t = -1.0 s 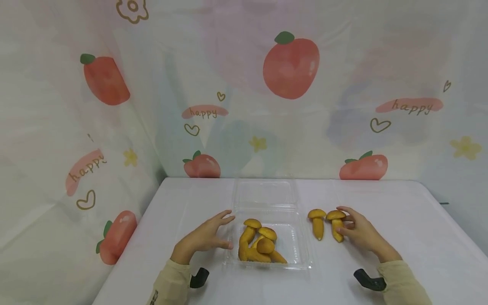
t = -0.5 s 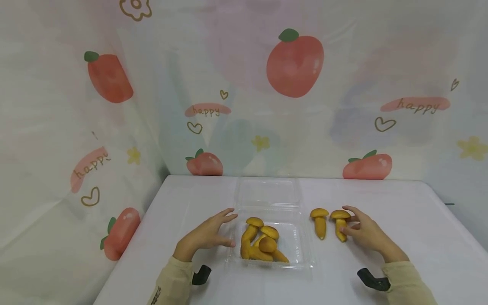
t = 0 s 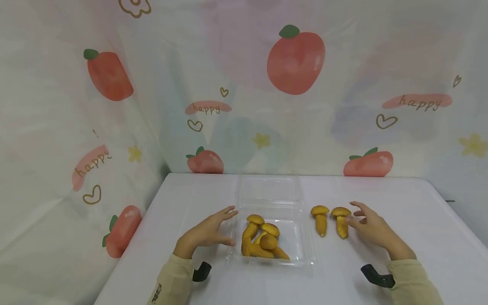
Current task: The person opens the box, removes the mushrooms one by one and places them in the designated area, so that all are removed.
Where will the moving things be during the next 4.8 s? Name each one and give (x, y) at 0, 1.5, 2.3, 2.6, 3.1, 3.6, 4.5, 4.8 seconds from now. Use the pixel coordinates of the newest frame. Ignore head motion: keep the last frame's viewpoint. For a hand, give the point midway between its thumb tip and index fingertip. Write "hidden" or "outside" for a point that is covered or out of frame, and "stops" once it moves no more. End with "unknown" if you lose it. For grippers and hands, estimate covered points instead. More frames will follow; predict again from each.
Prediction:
yellow mushroom with brownish cap: (274, 247) (274, 247) (274, 247) (274, 247) (274, 247) (273, 247) (277, 242) (281, 236)
right hand: (354, 210) (320, 210) (295, 225) (287, 232) (281, 239) (277, 246) (281, 238) (284, 232)

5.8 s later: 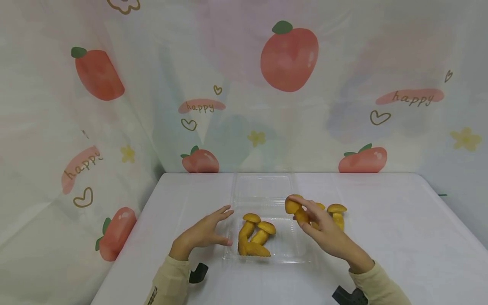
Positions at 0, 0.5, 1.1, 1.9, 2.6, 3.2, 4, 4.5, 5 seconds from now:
yellow mushroom with brownish cap: (299, 212) (311, 209) (330, 202) (344, 204) (357, 208) (361, 214) (359, 218) stops
right hand: (302, 209) (314, 205) (333, 199) (346, 200) (359, 203) (365, 208) (365, 212) (364, 210) (373, 203)

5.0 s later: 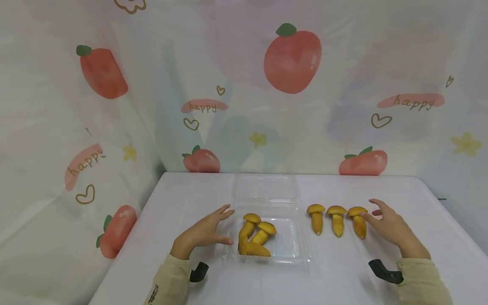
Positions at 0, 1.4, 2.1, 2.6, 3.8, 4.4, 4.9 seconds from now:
right hand: (373, 206) (326, 204) (298, 217) (283, 227) (264, 243) (263, 245) (268, 234)

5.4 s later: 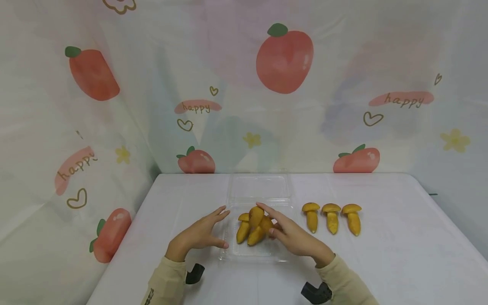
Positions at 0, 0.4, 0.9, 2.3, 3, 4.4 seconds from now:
darker yellow mushroom: (260, 219) (265, 222) (281, 223) (345, 201) (362, 200) (377, 208)
right hand: (271, 217) (275, 218) (289, 221) (354, 198) (370, 196) (389, 204)

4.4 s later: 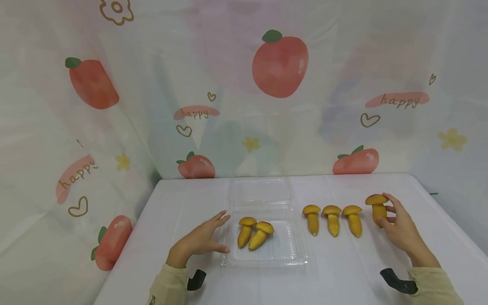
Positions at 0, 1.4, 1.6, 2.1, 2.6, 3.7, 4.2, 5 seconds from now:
darker yellow mushroom: (377, 208) (374, 219) stops
right hand: (389, 204) (387, 212) (388, 212) (389, 208) (392, 204) (348, 203) (324, 212) (298, 223)

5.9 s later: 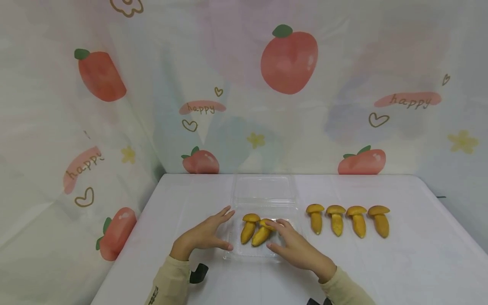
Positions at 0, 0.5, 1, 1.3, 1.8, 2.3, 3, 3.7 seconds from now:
bright yellow mushroom: (264, 232) (263, 232) (263, 223) (268, 222) (272, 224) (273, 223) (279, 219) (302, 217)
right hand: (275, 233) (271, 235) (273, 226) (274, 224) (278, 225) (280, 225) (284, 216) (306, 214)

